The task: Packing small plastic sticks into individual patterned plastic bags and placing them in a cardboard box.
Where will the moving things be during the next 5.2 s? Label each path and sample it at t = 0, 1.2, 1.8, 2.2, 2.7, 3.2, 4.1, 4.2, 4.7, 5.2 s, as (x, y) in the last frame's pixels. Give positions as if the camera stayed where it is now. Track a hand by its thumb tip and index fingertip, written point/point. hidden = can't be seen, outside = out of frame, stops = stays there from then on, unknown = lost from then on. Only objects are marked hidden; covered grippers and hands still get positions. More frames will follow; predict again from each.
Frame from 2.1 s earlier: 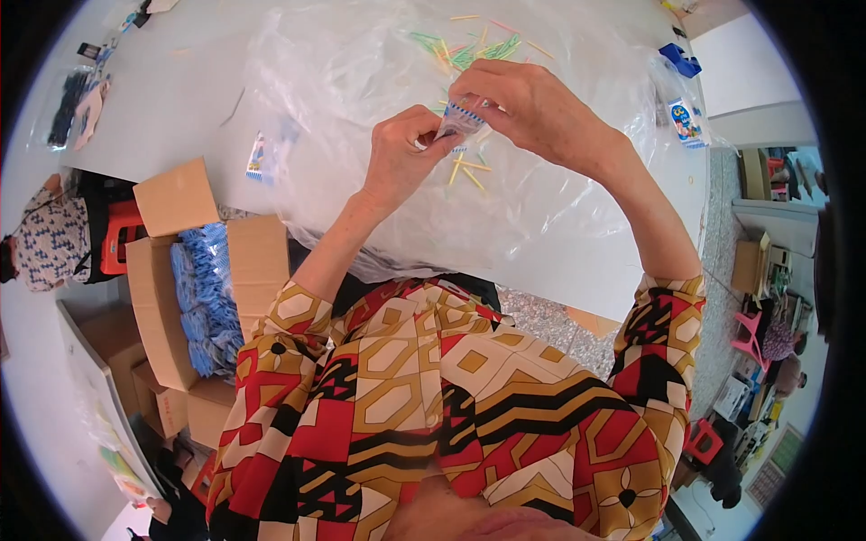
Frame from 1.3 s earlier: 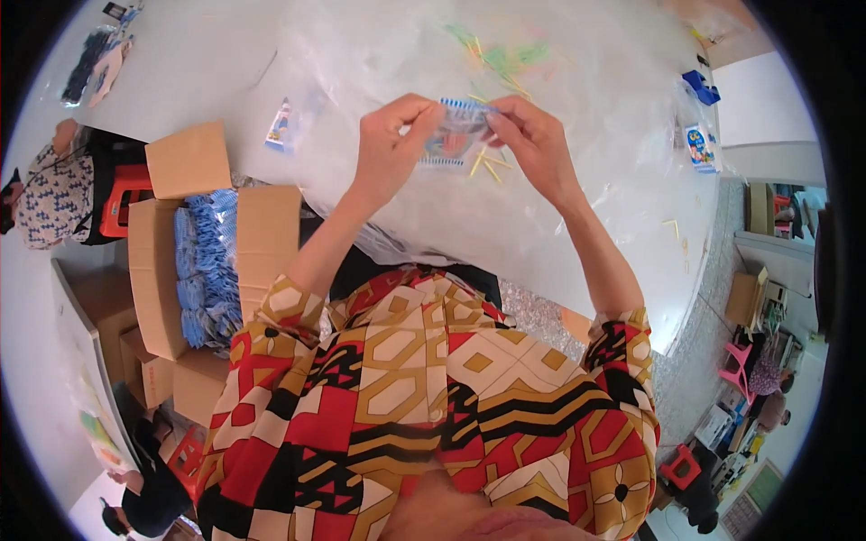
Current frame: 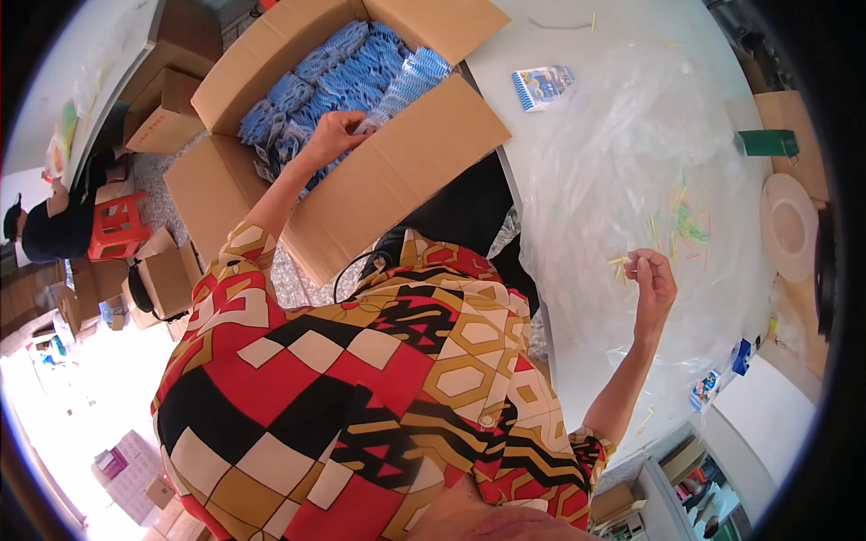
blue and white patterned plastic bag: (371, 122) (386, 111) hidden hidden hidden hidden hidden hidden hidden hidden
blue and white patterned plastic bag: (541, 88) (541, 88) (541, 88) (559, 72) (656, 102) (651, 279) (661, 279) (666, 281) (657, 281) (657, 299)
left hand: (368, 136)/(362, 132) (376, 121)/(377, 82) (530, 72)/(524, 46) (534, 58)/(529, 40) (576, 52)/(579, 43) (620, 252)/(621, 245) (617, 261)/(609, 246) (616, 256)/(608, 243) (625, 269)/(622, 259) (621, 276)/(614, 267)
right hand: (643, 259)/(636, 252) (634, 270)/(629, 262) (627, 290)/(622, 284) (622, 293)/(618, 287) (642, 278)/(641, 268) (648, 262)/(647, 264) (649, 287)/(670, 281) (651, 284)/(671, 280) (656, 296)/(679, 292) (644, 296)/(659, 293)

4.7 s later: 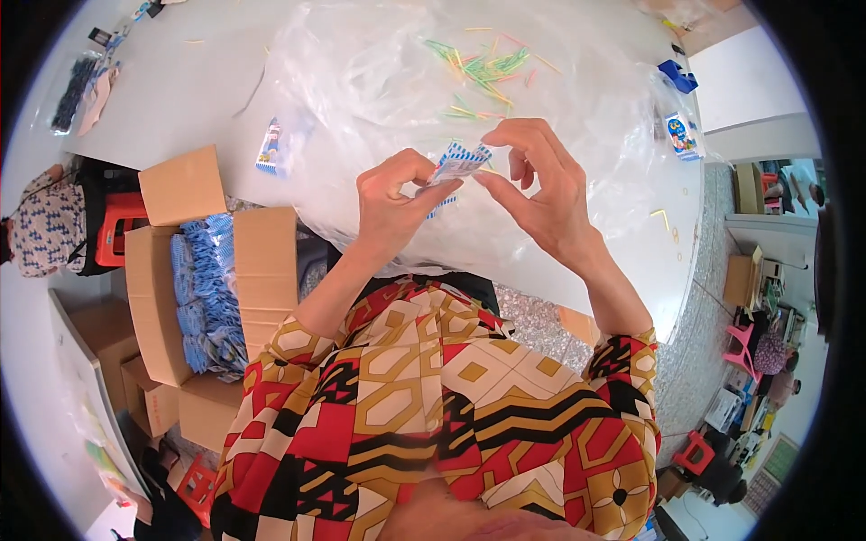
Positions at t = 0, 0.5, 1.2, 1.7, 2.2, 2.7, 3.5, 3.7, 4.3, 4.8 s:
blue and white patterned plastic bag: (452, 173) (459, 188) (472, 217) (457, 185) (406, 158) (418, 156) (427, 164) (429, 164) (421, 164) (426, 170)
bunch of multicolored plastic sticks: hidden hidden hidden hidden (503, 74) (504, 78) (499, 78) (501, 79) (492, 51) (459, 73)
left hand: (450, 185)/(435, 185) (457, 192)/(438, 196) (470, 215)/(462, 209) (447, 185)/(441, 181) (408, 176)/(401, 156) (421, 178)/(418, 161) (426, 186)/(424, 171) stops
right hand: (483, 174)/(487, 147) (483, 182)/(479, 171) (497, 224)/(494, 215) (486, 177)/(481, 165) (544, 70)/(532, 55) (528, 75)/(509, 66) (522, 83)/(507, 75) (518, 83)/(509, 77) (494, 53)/(494, 52) (452, 81)/(467, 70)

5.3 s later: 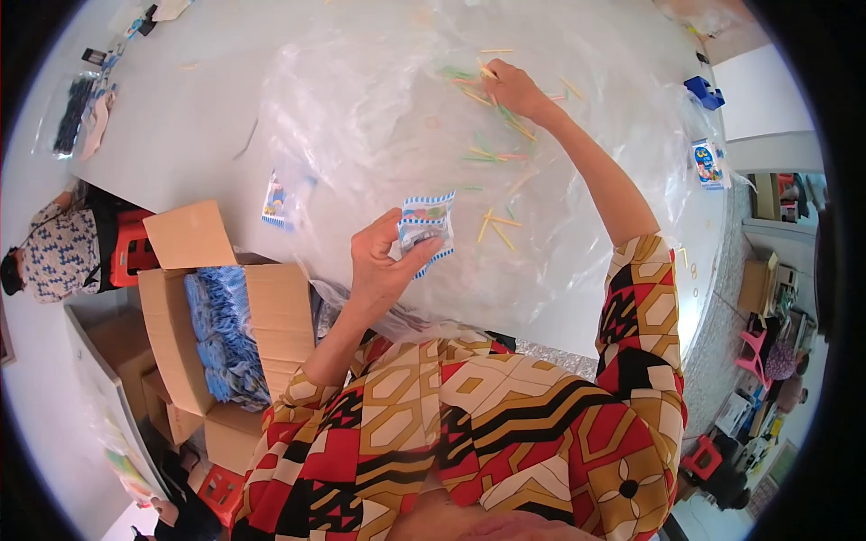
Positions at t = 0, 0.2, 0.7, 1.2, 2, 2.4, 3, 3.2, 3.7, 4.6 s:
blue and white patterned plastic bag: (426, 231) (423, 232) (422, 231) (419, 232) (430, 238) (429, 237) (472, 208) (487, 209) (490, 198) (479, 187)
bunch of multicolored plastic sticks: (490, 76) (504, 73) (524, 61) (491, 47) (528, 46) (547, 57) (542, 112) (534, 137) (521, 151) (498, 173)
left hand: (432, 241)/(430, 229) (431, 241)/(430, 229) (429, 241)/(428, 227) (427, 244)/(426, 232) (436, 249)/(435, 236) (437, 246)/(435, 234) (470, 221)/(460, 216) (484, 224)/(475, 217) (492, 213)/(485, 205) (482, 203)/(473, 192)
right hand: (480, 82)/(487, 79) (493, 68)/(493, 77) (512, 44)/(506, 48) (497, 51)/(494, 46) (517, 50)/(512, 49) (533, 43)/(525, 44) (548, 58)/(524, 85) (541, 89)/(512, 121) (520, 116)/(495, 136) (524, 138)/(482, 152)

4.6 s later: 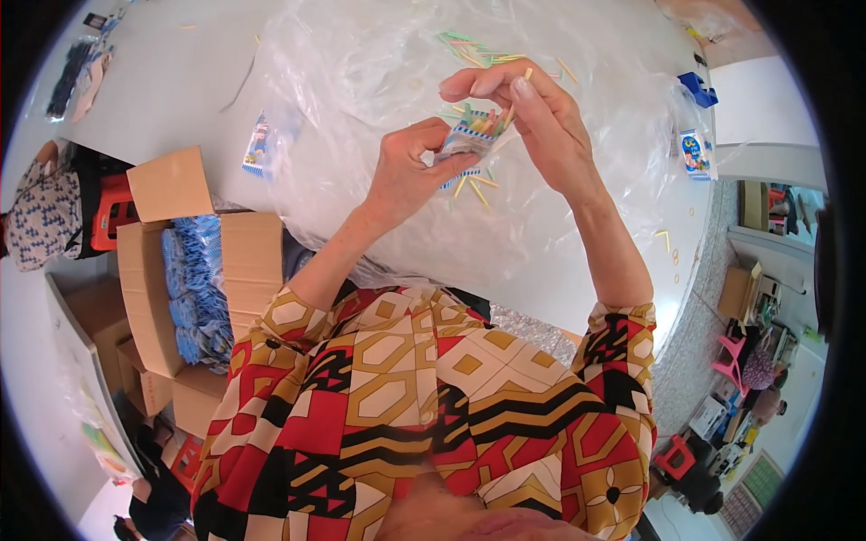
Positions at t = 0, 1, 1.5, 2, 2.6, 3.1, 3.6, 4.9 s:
blue and white patterned plastic bag: (468, 143) (420, 121) (422, 126) (432, 130) (446, 144) (451, 154) (451, 152) (442, 157)
bunch of multicolored plastic sticks: (490, 123) (427, 81) (430, 83) (440, 89) (464, 123) hidden hidden hidden
small bunch of yellow plastic sticks: (474, 187) (474, 187) (476, 186) (479, 186) (515, 131) (505, 120) (487, 130) hidden
left hand: (470, 159)/(462, 148) (427, 140)/(427, 122) (429, 142)/(429, 124) (437, 147)/(439, 128) (445, 162)/(445, 149) (456, 169)/(458, 157) (459, 168)/(462, 153) (422, 183)/(414, 172)
right hand: (518, 83)/(476, 95) (485, 179)/(485, 171) (466, 180)/(458, 172) (488, 193)/(488, 187) (514, 146)/(512, 143) (506, 125)/(500, 110) (491, 135)/(483, 112) (477, 147)/(465, 136)

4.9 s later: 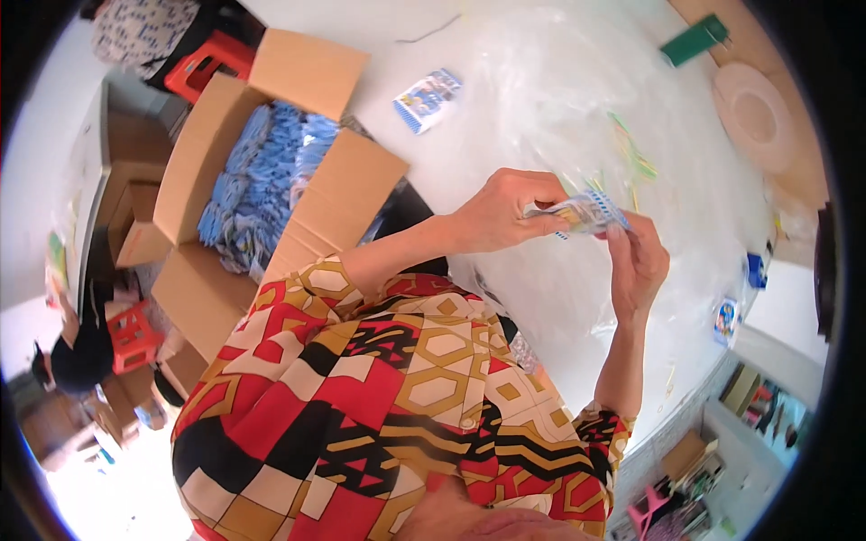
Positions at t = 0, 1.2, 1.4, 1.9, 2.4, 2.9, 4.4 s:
blue and white patterned plastic bag: (579, 215) (300, 185) (299, 184) hidden hidden hidden hidden
blue and white patterned plastic bag: (426, 100) (426, 100) (426, 100) (426, 100) (433, 95) (429, 85) (588, 231)
left hand: (560, 226)/(558, 213) (303, 205)/(292, 194) (296, 175)/(286, 155) (436, 97)/(412, 79) (429, 85)/(420, 81) (414, 71)/(414, 70) (555, 227)/(543, 220)
right hand: (611, 225)/(607, 212) (623, 247)/(617, 243) (637, 253)/(632, 249) (634, 277)/(630, 272) (626, 268)/(621, 263) (626, 260)/(623, 255) (595, 246)/(613, 225)

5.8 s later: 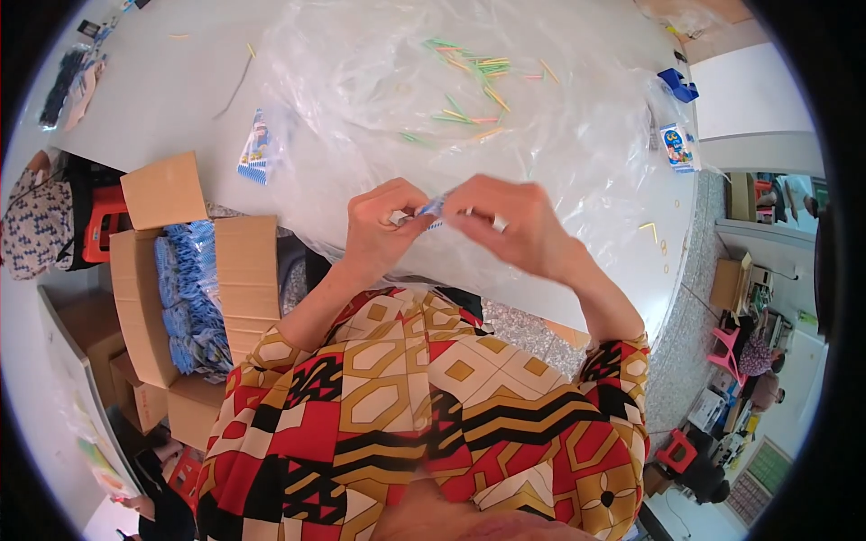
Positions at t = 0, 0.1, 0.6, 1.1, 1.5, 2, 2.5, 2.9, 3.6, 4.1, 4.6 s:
blue and white patterned plastic bag: (432, 211) (436, 205) (409, 205) (407, 211) (408, 210) (413, 212) (413, 214) (407, 215) (408, 217) (407, 218) (423, 208)
bunch of green and yellow plastic sticks: (460, 115) (460, 115) (461, 114) (477, 94) (485, 91) (477, 141) (519, 93) (499, 91) (514, 100) (498, 114) (522, 100)
left hand: (433, 211)/(426, 209) (426, 209)/(417, 211) (405, 213)/(391, 214) (405, 216)/(393, 217) (407, 217)/(396, 217) (409, 219)/(396, 220) (410, 220)/(399, 220) (406, 221)/(395, 221) (410, 222)/(401, 221) (411, 223)/(403, 219) (419, 212)/(408, 212)
right hand: (465, 205)/(456, 198) (480, 154)/(471, 148) (472, 114)/(473, 108) (479, 105)/(479, 102) (476, 108)/(479, 112) (489, 144)/(486, 141) (512, 104)/(522, 107) (501, 106)/(512, 100) (515, 111)/(517, 107) (509, 123)/(500, 115) (516, 105)/(525, 107)

